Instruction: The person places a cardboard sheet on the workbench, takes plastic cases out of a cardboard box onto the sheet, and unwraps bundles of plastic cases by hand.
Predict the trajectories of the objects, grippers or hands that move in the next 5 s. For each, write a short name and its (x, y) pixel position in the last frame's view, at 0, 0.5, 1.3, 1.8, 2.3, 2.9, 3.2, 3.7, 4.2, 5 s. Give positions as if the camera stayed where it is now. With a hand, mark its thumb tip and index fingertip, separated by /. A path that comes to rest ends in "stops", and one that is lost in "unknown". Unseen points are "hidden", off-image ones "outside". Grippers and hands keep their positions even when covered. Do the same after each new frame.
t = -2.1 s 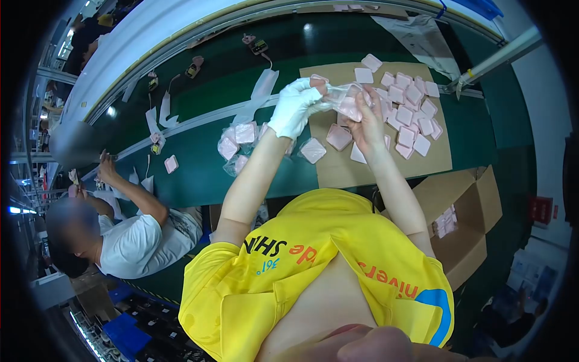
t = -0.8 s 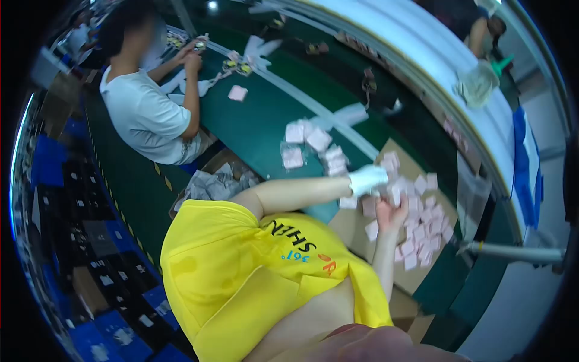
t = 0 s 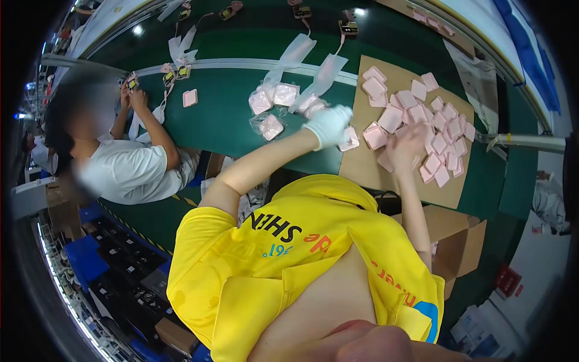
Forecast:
pink square plastic case: (348, 138) (376, 126) (390, 122) (405, 123) (434, 127) hidden hidden hidden hidden hidden
pink square plastic case: hidden hidden hidden hidden hidden (339, 118) (355, 116) (366, 103) (367, 113) hidden
crumpled clear plastic wrappers: (334, 110) (370, 123) (379, 125) (387, 108) (297, 85) (289, 102) (338, 105) (338, 104) (362, 99) (333, 137)
left hand: (345, 131)/(342, 113) (375, 134)/(370, 112) (389, 95)/(388, 93) (385, 88)/(378, 83) (306, 90)/(308, 81) (301, 105)/(297, 94) (345, 108)/(341, 95) (345, 75)/(344, 79) (383, 72)/(377, 72) (342, 125)/(342, 109)
right hand: (393, 137)/(414, 119) (377, 128)/(381, 119) (410, 128)/(402, 117) (418, 122)/(417, 116) (429, 129)/(446, 122) (336, 115)/(351, 106) (362, 94)/(350, 98) (379, 105)/(375, 87) (383, 100)/(364, 88) (433, 126)/(453, 124)

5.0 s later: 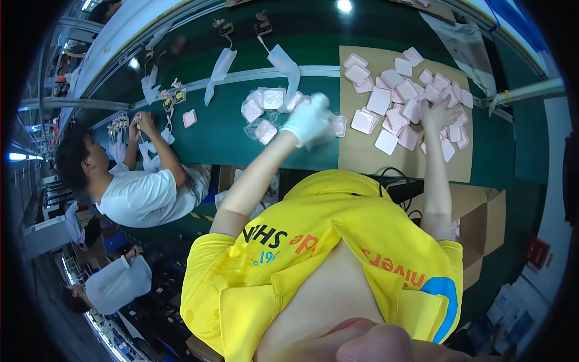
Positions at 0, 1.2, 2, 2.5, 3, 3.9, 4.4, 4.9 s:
pink square plastic case: (337, 126) (354, 88) (350, 85) (337, 82) (320, 83) (331, 106) (338, 107) (372, 99)
crumpled clear plastic wrappers: (320, 131) (320, 107) (317, 108) (311, 101) (299, 100) (305, 95) (309, 140) (242, 153)
left hand: (327, 117)/(324, 102) (328, 71)/(325, 66) (312, 72)/(323, 76) (300, 71)/(312, 72) (307, 83)/(307, 80) (302, 88)/(301, 85) (306, 118)/(307, 117) (225, 143)/(227, 141)
right hand: (424, 100)/(444, 93) (354, 93)/(359, 72) (365, 78)/(360, 67) (349, 86)/(350, 74) (339, 92)/(335, 82) (324, 126)/(320, 120) (350, 99)/(327, 92) (381, 92)/(371, 90)

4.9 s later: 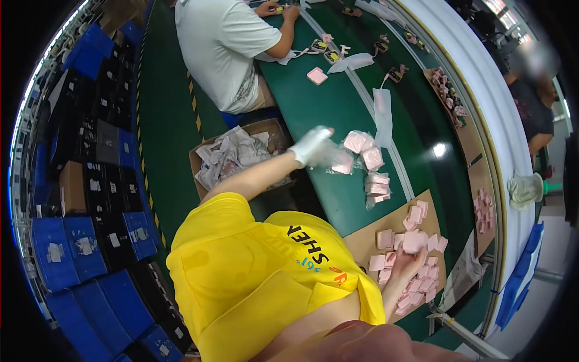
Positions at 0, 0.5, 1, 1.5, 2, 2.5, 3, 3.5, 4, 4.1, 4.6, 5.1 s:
crumpled clear plastic wrappers: (326, 155) (273, 165) (261, 134) hidden hidden hidden hidden hidden hidden hidden hidden hidden
wrapped bundle of pink cases: (377, 187) (377, 187) (377, 187) (377, 187) (377, 187) (377, 187) (377, 187) (377, 187) (385, 188) (384, 186) (384, 176) (382, 196)
pink square plastic case: hidden hidden hidden hidden hidden hidden hidden (383, 201) (386, 201) (387, 197) (388, 188) (424, 258)
crumpled clear plastic wrappers: hidden hidden hidden hidden hidden hidden hidden hidden (404, 173) (396, 168) (371, 177) (375, 190)
left hand: (331, 136)/(330, 134) (263, 159)/(261, 159) (264, 138)/(261, 139) (253, 138)/(250, 125) (274, 151)/(279, 153) (320, 149)/(332, 145) (359, 179)/(371, 162) (381, 184)/(390, 173) (408, 164)/(411, 160) (413, 157)/(412, 154) (396, 167)/(393, 166) (380, 206)/(382, 194)
right hand: (425, 247)/(421, 238) (416, 270)/(415, 280) (402, 266)/(407, 275) (401, 269)/(407, 273) (393, 281)/(399, 286) (386, 276)/(393, 279) (373, 255)/(380, 251) (370, 223)/(380, 216) (388, 203)/(396, 199) (387, 201)/(398, 196) (379, 187)/(397, 188) (420, 251)/(433, 255)

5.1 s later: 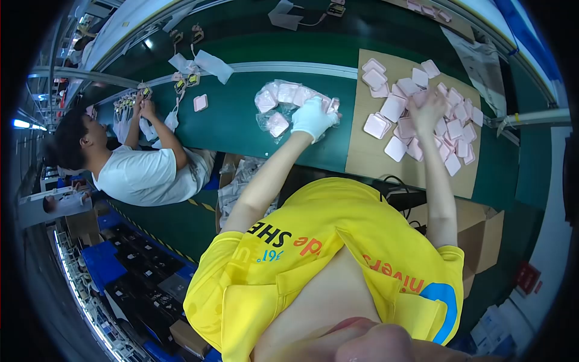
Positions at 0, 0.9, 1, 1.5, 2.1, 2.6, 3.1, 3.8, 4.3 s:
pink square plastic case: (332, 108) (350, 99) (345, 95) (355, 83) (357, 73) (358, 99) (353, 106) (438, 112) hidden
crumpled clear plastic wrappers: (298, 115) (322, 124) (322, 123) (324, 109) (328, 114) (323, 112) (334, 120) (287, 116) (295, 114)
pink square plastic case: hidden hidden hidden hidden hidden hidden hidden (314, 106) (342, 98)
left hand: (329, 114)/(320, 104) (337, 96)/(335, 95) (332, 91)/(330, 87) (328, 75)/(335, 77) (340, 88)/(333, 75) (331, 81)/(335, 71) (340, 88)/(342, 83) (295, 106)/(296, 92) (336, 112)/(329, 93)
right hand: (410, 98)/(424, 87) (351, 96)/(358, 84) (352, 97)/(359, 84) (369, 90)/(368, 74) (364, 79)/(367, 66) (357, 90)/(351, 82) (361, 100)/(347, 97) (425, 109)/(452, 106) (345, 108)/(354, 97)

